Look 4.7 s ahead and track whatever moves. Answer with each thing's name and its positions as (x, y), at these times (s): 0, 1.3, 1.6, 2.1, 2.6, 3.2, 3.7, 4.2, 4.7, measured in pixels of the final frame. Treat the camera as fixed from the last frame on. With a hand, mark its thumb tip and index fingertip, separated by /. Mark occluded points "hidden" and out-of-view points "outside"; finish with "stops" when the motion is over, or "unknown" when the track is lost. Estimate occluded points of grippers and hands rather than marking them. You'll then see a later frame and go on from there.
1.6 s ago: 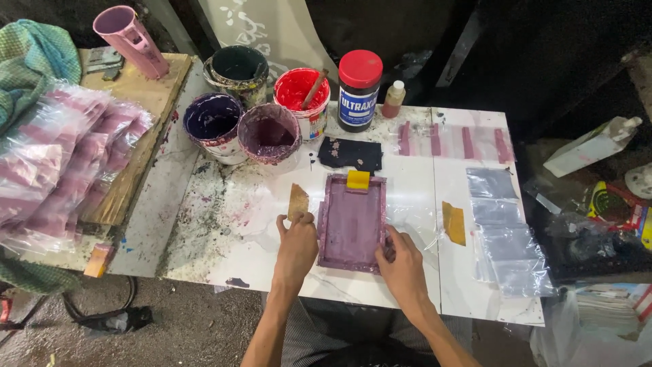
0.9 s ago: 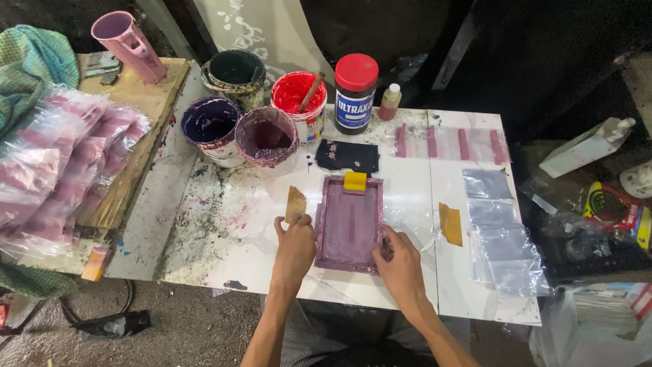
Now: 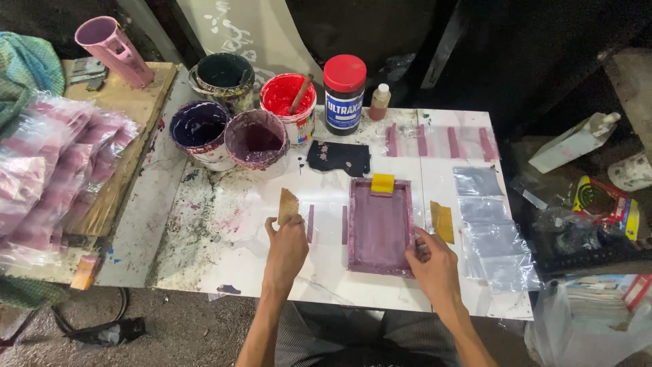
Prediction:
left hand: (288, 239)/(303, 243) (286, 235)/(300, 236) (287, 235)/(300, 236) (288, 235)/(299, 234) (286, 236)/(300, 233) (353, 249)/(353, 228) (368, 279)/(357, 223) (373, 281)/(359, 223) (371, 276)/(354, 230)
right hand: (407, 250)/(413, 228) (407, 250)/(411, 230) (406, 250)/(412, 229) (407, 250)/(411, 230) (407, 251)/(412, 230) (412, 236)/(419, 220) (394, 181)/(395, 167) (392, 180)/(390, 166) (384, 189)/(379, 184)

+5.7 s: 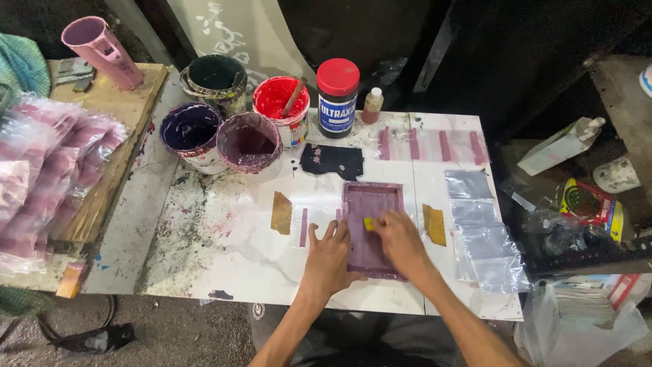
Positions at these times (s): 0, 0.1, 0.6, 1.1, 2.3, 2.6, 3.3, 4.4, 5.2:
small yellow squeegee: (372, 224) (371, 249) (369, 198) (361, 215) (376, 240) (373, 201) (381, 198) (374, 222) (372, 258)
right hand: (378, 229)/(372, 230) (378, 255)/(370, 255) (370, 200)/(365, 201) (364, 219)/(358, 222) (384, 243)/(373, 246) (378, 204)/(378, 208) (383, 198)/(385, 207) (380, 227)/(376, 227) (378, 268)/(369, 263)

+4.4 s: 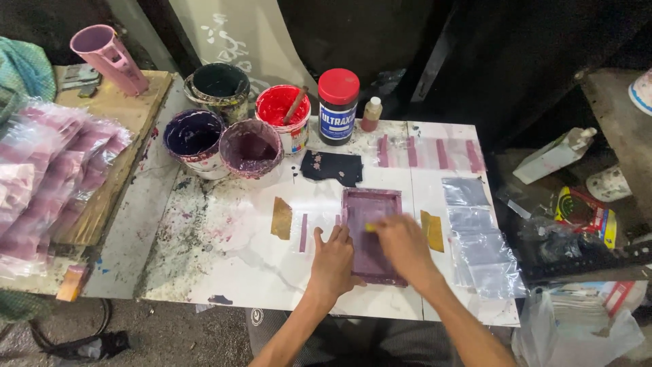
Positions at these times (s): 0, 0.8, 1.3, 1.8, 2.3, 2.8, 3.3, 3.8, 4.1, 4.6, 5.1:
small yellow squeegee: (373, 227) (372, 265) (368, 238) (370, 205) (369, 266) (377, 204) (375, 189) (389, 189) stops
left hand: (365, 285)/(348, 246) (366, 283)/(347, 243) (366, 286)/(349, 244) (365, 285)/(349, 246) (365, 285)/(347, 246) (364, 284)/(348, 244) (365, 286)/(348, 248) (362, 257)/(347, 241) (316, 249)/(323, 235) (317, 251)/(322, 249) (317, 248)/(321, 256)
right hand: (379, 232)/(375, 233) (377, 274)/(368, 269) (370, 244)/(367, 247) (376, 210)/(371, 214) (388, 276)/(374, 271) (384, 209)/(374, 207) (374, 194)/(368, 191) (399, 198)/(389, 188) (411, 243)/(411, 226) (398, 261)/(407, 237) (398, 260)/(405, 237)

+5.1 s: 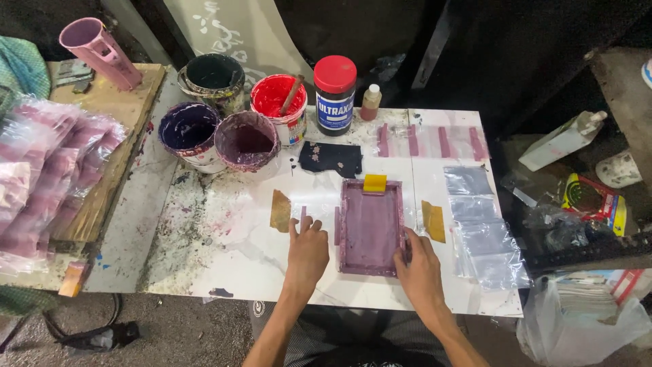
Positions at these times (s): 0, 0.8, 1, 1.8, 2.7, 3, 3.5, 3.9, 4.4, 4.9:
purple-stained screen printing frame: (371, 227) (371, 228) (371, 227) (391, 223) (407, 229) stops
left hand: (316, 240)/(321, 248) (316, 239)/(322, 247) (315, 238)/(322, 246) (315, 238)/(321, 248) (313, 239)/(322, 250) (313, 240)/(323, 251) (313, 240)/(323, 249) (312, 240)/(323, 249) (366, 250)/(368, 231) (390, 279)/(382, 233)
right hand: (397, 252)/(405, 228) (397, 252)/(405, 227) (398, 252)/(405, 227) (417, 247)/(425, 222) (438, 255)/(442, 229) (438, 256)/(443, 230) (437, 256)/(443, 230) (438, 255)/(443, 230) (447, 247)/(450, 226) (440, 250)/(443, 228)

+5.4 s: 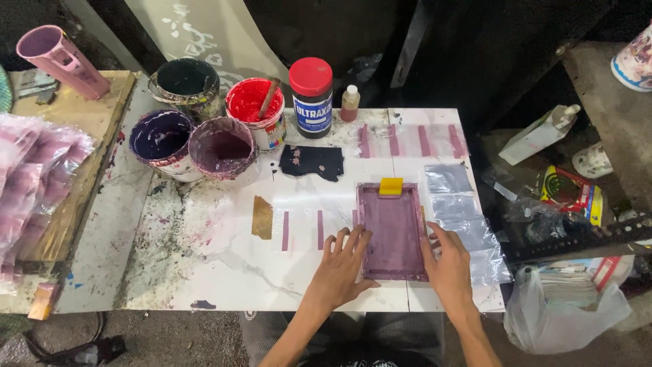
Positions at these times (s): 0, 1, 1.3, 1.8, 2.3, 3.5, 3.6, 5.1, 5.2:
small yellow squeegee: (391, 187) (392, 213) (397, 229) (388, 199) (396, 255) (396, 202) (395, 198) (394, 226) (391, 206)
left hand: (380, 283)/(369, 234) (377, 278)/(365, 247) stops
right hand: (425, 241)/(427, 223) (408, 226)/(391, 217) (423, 241)/(394, 227) (395, 201)/(401, 212) (416, 260)/(393, 257) (401, 203)/(394, 209) (397, 198)/(390, 203) (410, 234)/(392, 222) (399, 209)/(382, 203)

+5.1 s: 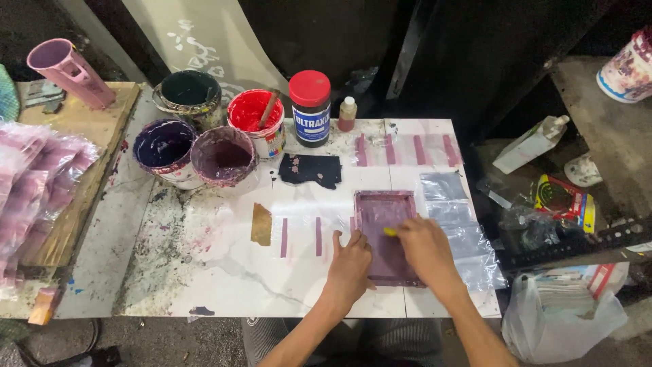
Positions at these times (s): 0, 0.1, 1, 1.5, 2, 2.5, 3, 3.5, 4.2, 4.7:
small yellow squeegee: (391, 231) (388, 212) (391, 250) (385, 223) (385, 218) (393, 242) (372, 215) (392, 246) (384, 205) (388, 266)
right hand: (407, 240)/(389, 229) (396, 216)/(379, 210) (414, 258)/(391, 259) (394, 228)/(385, 227) (408, 228)/(383, 219) (404, 250)/(395, 251) (381, 218)/(376, 225) (400, 250)/(395, 254) (391, 207)/(386, 211) (398, 268)/(396, 270)

